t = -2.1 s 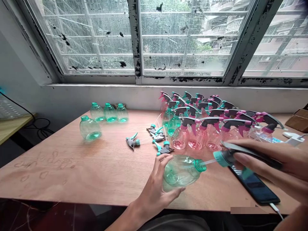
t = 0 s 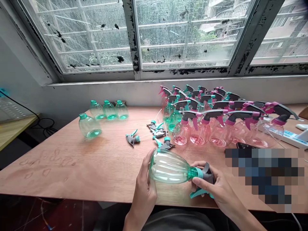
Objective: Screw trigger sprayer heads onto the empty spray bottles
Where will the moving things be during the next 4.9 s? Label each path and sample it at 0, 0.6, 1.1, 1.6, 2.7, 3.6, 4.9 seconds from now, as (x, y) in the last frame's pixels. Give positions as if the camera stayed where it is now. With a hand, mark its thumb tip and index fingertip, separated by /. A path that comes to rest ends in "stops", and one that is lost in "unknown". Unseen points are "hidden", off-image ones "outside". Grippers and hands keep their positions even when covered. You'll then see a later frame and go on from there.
left hand: (155, 171)/(154, 152) (156, 173)/(154, 152) (159, 172)/(155, 150) (160, 174)/(153, 149) (161, 173)/(154, 149) (161, 172)/(153, 150) (166, 176)/(152, 149)
right hand: (192, 177)/(191, 168) (192, 184)/(193, 175) (192, 180)/(193, 173) (191, 180)/(193, 173) (191, 182)/(192, 172) (192, 178)/(190, 171) (189, 177)/(188, 169)

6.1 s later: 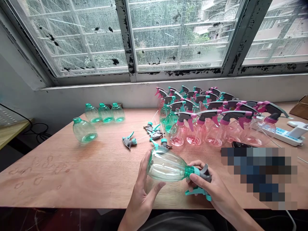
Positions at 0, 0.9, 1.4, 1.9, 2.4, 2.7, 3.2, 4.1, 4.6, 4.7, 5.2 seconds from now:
left hand: (162, 179)/(150, 152) (164, 177)/(153, 152) (163, 176)/(153, 152) (160, 174)/(152, 155) (158, 173)/(151, 158) (163, 177)/(152, 156) (160, 174)/(152, 159) (161, 176)/(151, 155) (162, 176)/(152, 155) (161, 175)/(151, 156) (163, 178)/(153, 161)

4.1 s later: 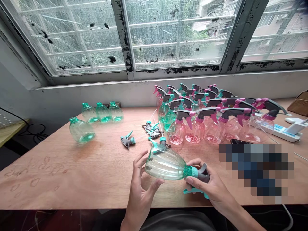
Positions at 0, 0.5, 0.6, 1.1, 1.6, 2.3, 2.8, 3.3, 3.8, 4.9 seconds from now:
left hand: (160, 175)/(149, 155) (161, 176)/(150, 154) (160, 174)/(149, 155) (162, 177)/(151, 161) (162, 176)/(151, 155) (160, 175)/(152, 156) (165, 177)/(151, 153) (165, 180)/(150, 154) (161, 176)/(150, 155) (165, 177)/(152, 154)

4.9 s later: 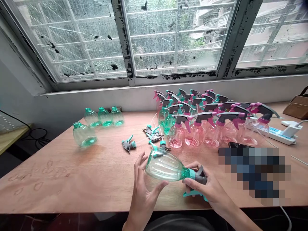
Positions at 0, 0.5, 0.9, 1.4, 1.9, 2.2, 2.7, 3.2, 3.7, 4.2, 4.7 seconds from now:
clear green bottle: (165, 166) (165, 166) (166, 164) (167, 164) (168, 162) (166, 164) (165, 164) (166, 165) (169, 169) (171, 169) (172, 168)
left hand: (165, 179)/(153, 157) (167, 180)/(152, 157) (165, 179)/(153, 157) (161, 176)/(152, 158) (160, 175)/(153, 159) (160, 174)/(153, 159) (161, 174)/(153, 155) (159, 175)/(153, 158) (157, 179)/(153, 168) (159, 182)/(155, 166) (161, 186)/(155, 164)
right hand: (185, 178)/(187, 172) (185, 178)/(187, 173) (186, 177)/(187, 173) (187, 174)/(187, 170) (188, 173)/(188, 171) (185, 177)/(187, 171) (185, 177)/(187, 171) (187, 175)/(188, 172) (192, 173)/(190, 177) (195, 172)/(194, 176) (193, 176)/(193, 175)

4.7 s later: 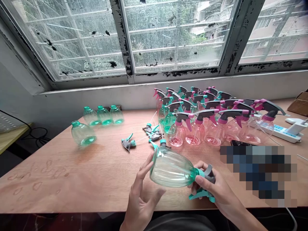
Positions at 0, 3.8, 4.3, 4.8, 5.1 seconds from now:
clear green bottle: (172, 168) (151, 104) stops
teal and grey trigger sprayer head: (206, 180) (152, 92) stops
clear green bottle: (116, 115) (116, 115) (120, 115) (103, 146) (115, 172)
teal and grey trigger sprayer head: (161, 147) (161, 147) (161, 147) (161, 147) (160, 161)
left hand: (161, 186)/(154, 164) (148, 106)/(145, 104) (122, 106)/(119, 105) (109, 141)/(98, 130) (121, 174)/(107, 158)

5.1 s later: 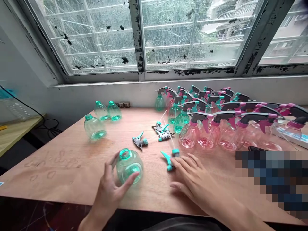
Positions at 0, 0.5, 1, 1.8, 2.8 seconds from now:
clear green bottle: (129, 167) (162, 162) (168, 166) (172, 176) (177, 181)
teal and grey trigger sprayer head: (172, 160) (210, 187) (212, 183) (215, 177) (225, 185)
left hand: (134, 170)/(120, 152) (165, 180)/(156, 154) (162, 183)/(163, 154) (170, 193)/(155, 152) (172, 201)/(163, 158)
right hand: (170, 183)/(167, 160) (218, 208)/(198, 177) unknown

